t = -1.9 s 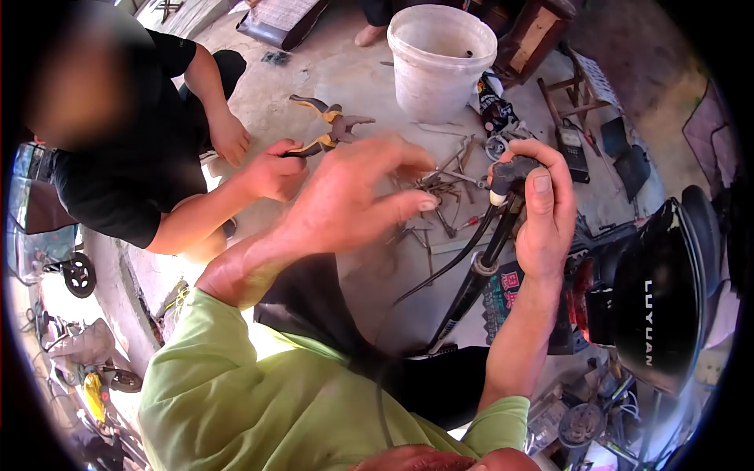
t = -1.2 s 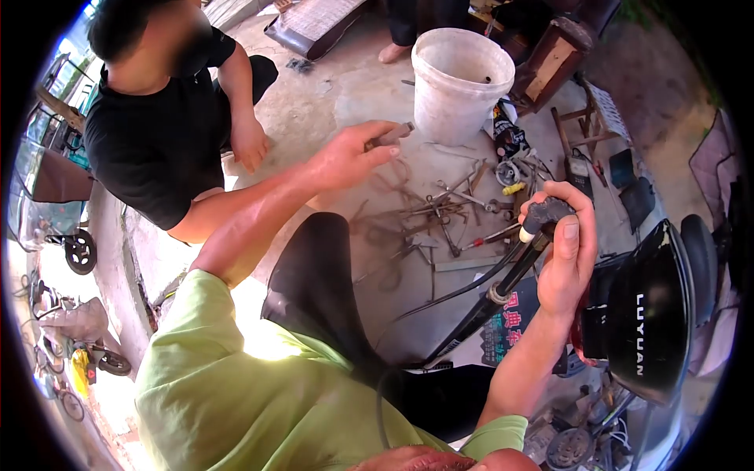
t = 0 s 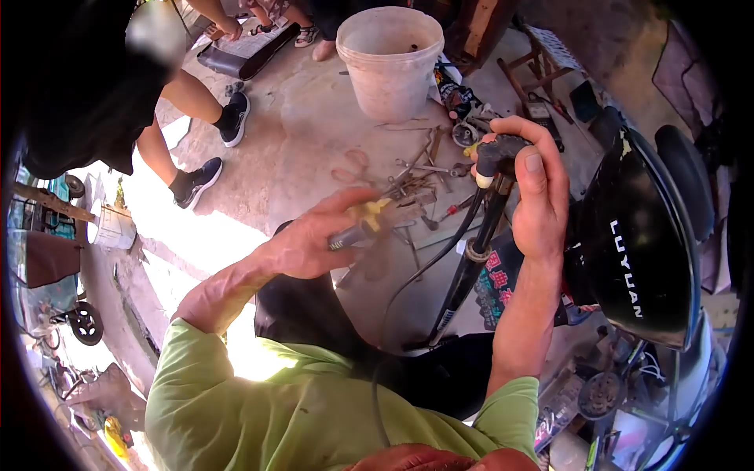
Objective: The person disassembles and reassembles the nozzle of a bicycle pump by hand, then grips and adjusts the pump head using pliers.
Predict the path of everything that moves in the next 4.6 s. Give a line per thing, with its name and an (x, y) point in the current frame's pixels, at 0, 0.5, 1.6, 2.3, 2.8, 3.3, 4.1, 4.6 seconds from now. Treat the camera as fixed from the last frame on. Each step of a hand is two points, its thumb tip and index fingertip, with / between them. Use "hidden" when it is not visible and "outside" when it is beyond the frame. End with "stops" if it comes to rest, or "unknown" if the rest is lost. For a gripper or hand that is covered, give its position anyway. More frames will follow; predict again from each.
yellow and grey handled pliers: (371, 220) (407, 178) (421, 190) (437, 208) (433, 213) (426, 202) stops
black bicycle pump with hose: (492, 210) (494, 224) (501, 240) (501, 257) (496, 260) (497, 245) (500, 253) (494, 263)
left hand: (355, 257)/(381, 226) (356, 201)/(398, 171) (360, 208)/(403, 175) (371, 227)/(416, 195) (365, 229)/(389, 198) (355, 234)/(384, 192) (358, 238)/(371, 203) (363, 223)/(405, 195)
right hand: (529, 148)/(497, 125) (542, 164)/(492, 140) (526, 195)/(499, 149) (545, 220)/(496, 166) (531, 229)/(493, 168) (505, 192)/(499, 152) (509, 203)/(502, 163) (529, 223)/(495, 169)

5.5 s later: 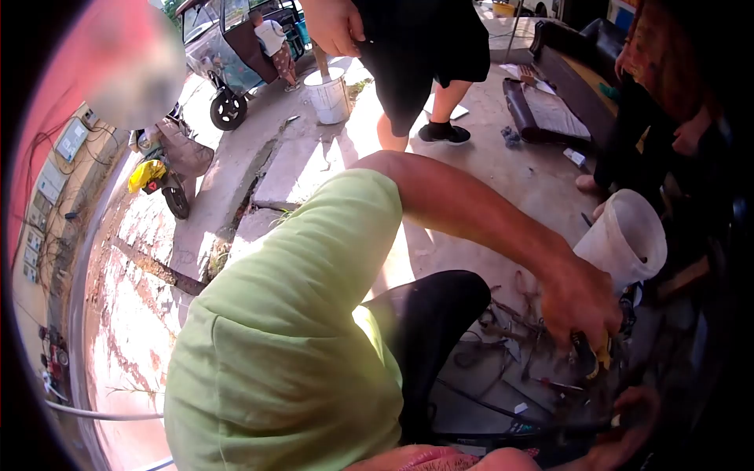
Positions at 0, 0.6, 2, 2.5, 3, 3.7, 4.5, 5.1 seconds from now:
yellow and grey handled pliers: (598, 350) (607, 374) (606, 389) (605, 393) (605, 392) (604, 380) (604, 392) (603, 393)
black bicycle pump with hose: (565, 433) (608, 422) (603, 440) (602, 443) (604, 444) (608, 435) (606, 445) hidden
left hand: (562, 352)/(582, 343) (580, 351)/(607, 359) (580, 367)/(606, 376) (581, 364)/(606, 379) (579, 365)/(605, 376) (572, 358)/(600, 360) (578, 366)/(605, 380) (574, 368)/(601, 385)
right hand: (644, 426)/(645, 384) (644, 422)/(644, 381) (638, 445)/(643, 399) (636, 450)/(640, 402) (637, 450)/(640, 402) (637, 422)/(651, 395) (638, 450)/(642, 399) unknown

